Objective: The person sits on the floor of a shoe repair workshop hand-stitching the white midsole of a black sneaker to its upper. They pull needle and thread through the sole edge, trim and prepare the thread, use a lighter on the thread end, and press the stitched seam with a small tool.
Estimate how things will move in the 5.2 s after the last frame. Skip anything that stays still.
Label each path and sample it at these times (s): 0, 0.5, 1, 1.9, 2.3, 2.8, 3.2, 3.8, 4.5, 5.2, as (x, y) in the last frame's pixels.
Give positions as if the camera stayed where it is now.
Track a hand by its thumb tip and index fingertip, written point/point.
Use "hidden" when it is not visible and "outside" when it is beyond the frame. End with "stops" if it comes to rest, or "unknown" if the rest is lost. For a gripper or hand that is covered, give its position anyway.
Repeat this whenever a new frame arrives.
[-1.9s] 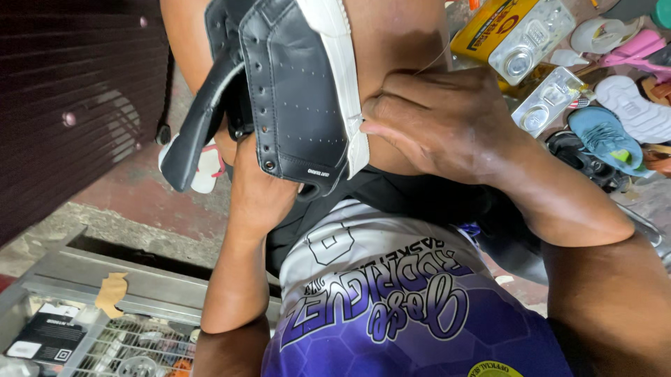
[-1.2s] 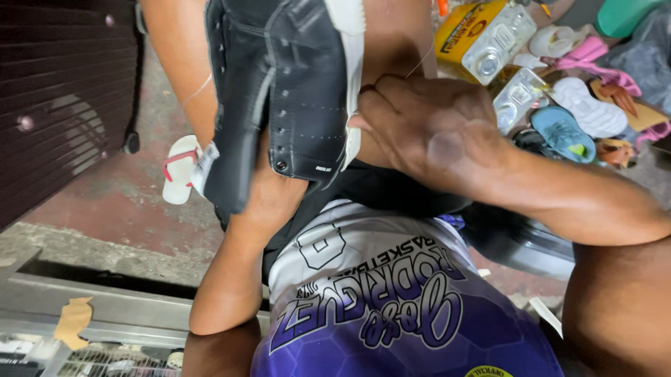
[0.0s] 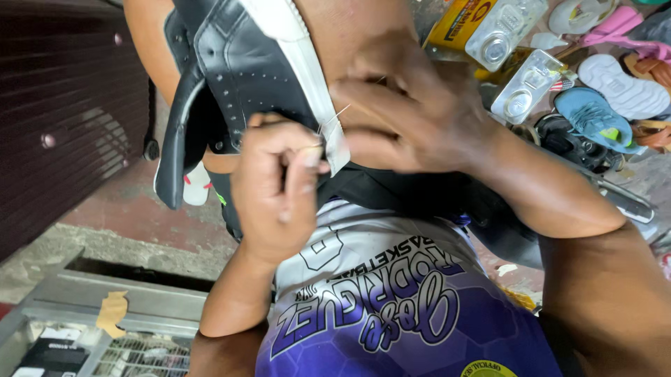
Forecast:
black sneaker with white sole: (250, 79) (245, 82) (245, 78) (265, 89) (261, 95) (267, 97) (267, 94) (260, 98) (263, 105) (261, 94)
stitching awl with brass-colored handle: (377, 82) (367, 143) (371, 140) (380, 136) (365, 129) (363, 125) (385, 136) (444, 100) (387, 82) (495, 55)
white stitching thread: (342, 111) (400, 84) (365, 76) (386, 64) (393, 58) (398, 54) (380, 74) (371, 116) (339, 115) (379, 76)
left hand: (309, 142)/(307, 136) (354, 159)/(317, 88) (363, 159)/(288, 83) (272, 159)/(240, 149) (240, 167)/(239, 197) (226, 184)/(210, 182) (307, 143)/(292, 122) (286, 154)/(279, 119) (306, 154)/(288, 121) (316, 173)/(289, 120)
right hand: (347, 149)/(359, 99) (351, 155)/(361, 147) (576, 39)/(572, 21) (328, 174)/(349, 99) (303, 152)/(328, 85) (312, 153)/(336, 87) (361, 179)/(354, 77) (398, 123)/(417, 120) (351, 89)/(370, 114) (535, 32)/(462, 51)

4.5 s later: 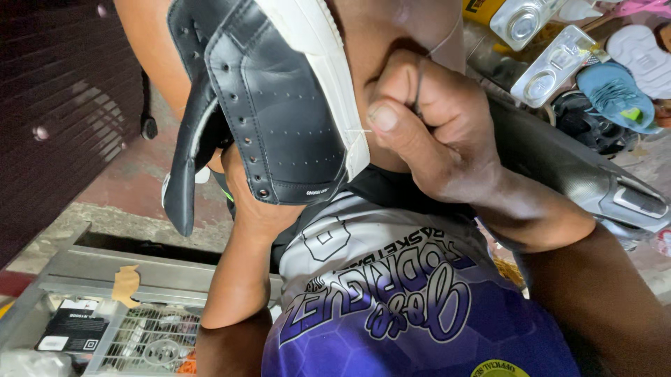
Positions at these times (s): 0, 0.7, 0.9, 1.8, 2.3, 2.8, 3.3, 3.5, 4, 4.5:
black sneaker with white sole: (273, 105) (273, 103) (266, 101) (257, 103) (276, 98) (275, 98) (315, 112) (320, 113) (297, 116) (279, 87)
stitching awl with brass-colored handle: (417, 103) (541, 73) (515, 108) (413, 169) (367, 126) (397, 121) (428, 116) (437, 117) (429, 120) (363, 126)
white stitching thread: (360, 131) (412, 105) (397, 84) (397, 84) (397, 84) (397, 84) (187, 180) (195, 108) (271, 217) (415, 54)
left hand: (319, 157)/(299, 123) (333, 188)/(303, 130) (316, 162)/(307, 141) (297, 163)/(282, 123) (321, 151)/(315, 130) (321, 147)/(315, 125) (190, 193)/(183, 185) (274, 176)/(250, 170) (242, 200)/(256, 202) (303, 157)/(289, 126)
right hand: (377, 112)/(395, 134) (597, 56)/(502, 62) (478, 99)/(450, 96) (377, 148)/(349, 131) (397, 142)/(371, 123) (356, 123)/(357, 120) (401, 121)/(402, 110) (401, 116)/(407, 103) (380, 123)/(392, 109) (365, 140)/(396, 129)

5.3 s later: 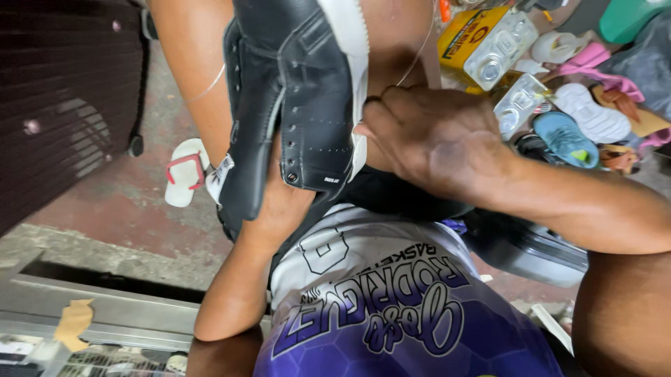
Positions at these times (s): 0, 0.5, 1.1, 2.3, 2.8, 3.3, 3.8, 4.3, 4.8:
black sneaker with white sole: (299, 99) (304, 93) (295, 82) (295, 92) (296, 85) (297, 93) (293, 103) stops
stitching awl with brass-colored handle: (414, 108) (439, 103) (427, 126) hidden (388, 151) (397, 141) (382, 137) (389, 141) (395, 125)
white stitching thread: (414, 61) (397, 107) (406, 75) (419, 97) (418, 76) (415, 71) (409, 71) (411, 66) (416, 65)
left hand: (319, 155)/(294, 115) (303, 158)/(300, 130) (397, 140)/(396, 128) (399, 168)/(349, 97) (354, 176)/(339, 141) (304, 160)/(289, 151) (161, 170)/(161, 211) (323, 160)/(302, 127) (313, 142)/(299, 121)
right hand: (363, 132)/(386, 124) (424, 104)/(472, 94) (421, 134)/(471, 125) unknown

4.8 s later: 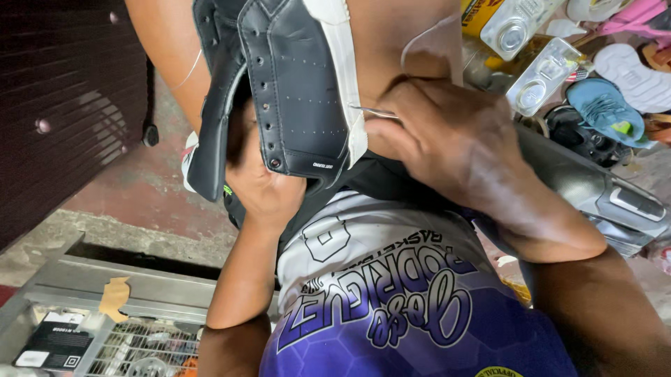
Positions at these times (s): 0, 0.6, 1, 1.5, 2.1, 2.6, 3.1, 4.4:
black sneaker with white sole: (285, 89) (281, 89) (276, 92) (279, 92) (291, 116) (292, 112) (296, 114) (346, 116)
stitching awl with brass-colored handle: (386, 114) (437, 57) (480, 58) (524, 60) (425, 164) (419, 164) (360, 132) (444, 107)
white stitching thread: (411, 44) (408, 31) (369, 108) (392, 65) (397, 72) (397, 72) (397, 72) (291, 195)
left hand: (304, 134)/(288, 112) (329, 135)/(307, 95) (312, 131)/(303, 102) (315, 177)/(290, 102) (310, 158)/(308, 129) (313, 157)/(312, 129) (322, 158)/(322, 142) (286, 198)/(278, 203)
right hand: (367, 133)/(387, 110) (412, 77)/(409, 105) (399, 36)/(399, 72) (580, 25)/(530, 17) (388, 147)/(367, 127) (389, 146)/(363, 123) (394, 153)/(364, 124) (407, 106)/(416, 108)

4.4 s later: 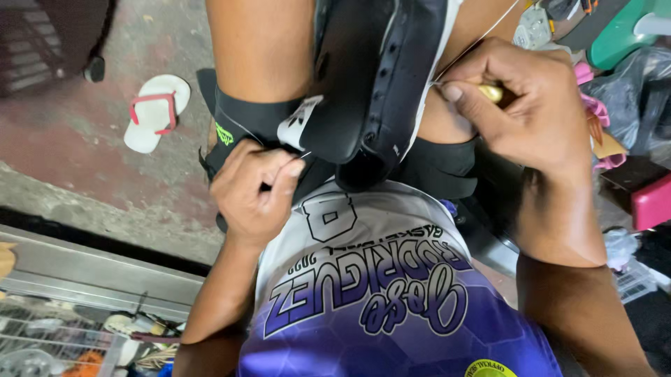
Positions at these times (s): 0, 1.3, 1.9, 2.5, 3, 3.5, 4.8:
black sneaker with white sole: (383, 84) (337, 80) (364, 48) (364, 48) (349, 47) (360, 44) (336, 77)
stitching awl with brass-colored handle: (486, 92) hidden (475, 110) (479, 79) (449, 131) hidden (420, 118)
white stitching thread: (302, 157) (436, 49) (428, 96) (441, 81) (458, 62) (433, 48) (253, 127)
left hand: (299, 158)/(288, 162) (338, 134)/(333, 101) (337, 177)/(334, 157) (389, 117)/(395, 89) (418, 146)/(429, 62) (431, 153)/(429, 35) (167, 135)/(153, 154)
right hand: (450, 85)/(457, 89) (400, 114)/(422, 105) (471, 117)/(520, 120) (409, 146)/(432, 88) (409, 137)/(424, 127) (553, 90)/(561, 72) (354, 132)/(410, 77)

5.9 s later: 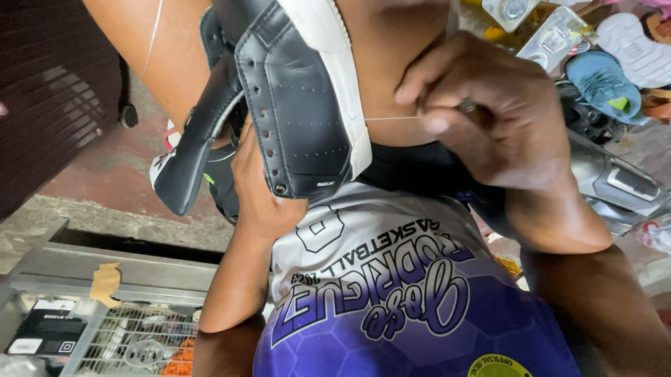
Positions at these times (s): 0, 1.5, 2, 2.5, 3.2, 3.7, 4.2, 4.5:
black sneaker with white sole: (283, 99) (283, 95) (285, 109) (284, 109) (286, 104) (307, 118) (328, 112) (325, 117)
stitching awl with brass-colored handle: (469, 107) (505, 78) (419, 154) (368, 132) (387, 123) (401, 116) (430, 104) (426, 109)
white stitching thread: (392, 118) (399, 64) (399, 64) (399, 64) (399, 64) (263, 162) (243, 177) (223, 189)
left hand: (308, 148)/(294, 111) (311, 151)/(309, 119) (289, 145)/(291, 123) (293, 147)/(295, 126) (312, 140)/(316, 126) (191, 189)/(194, 191) (236, 184)/(230, 182) (280, 184)/(271, 170)
right hand: (407, 118)/(427, 119) (497, 74)/(471, 84) (387, 135)/(362, 116) (392, 139)/(361, 115) (373, 117)/(349, 101) (381, 120)/(382, 111) (398, 105)/(405, 100) (390, 107)/(395, 101)

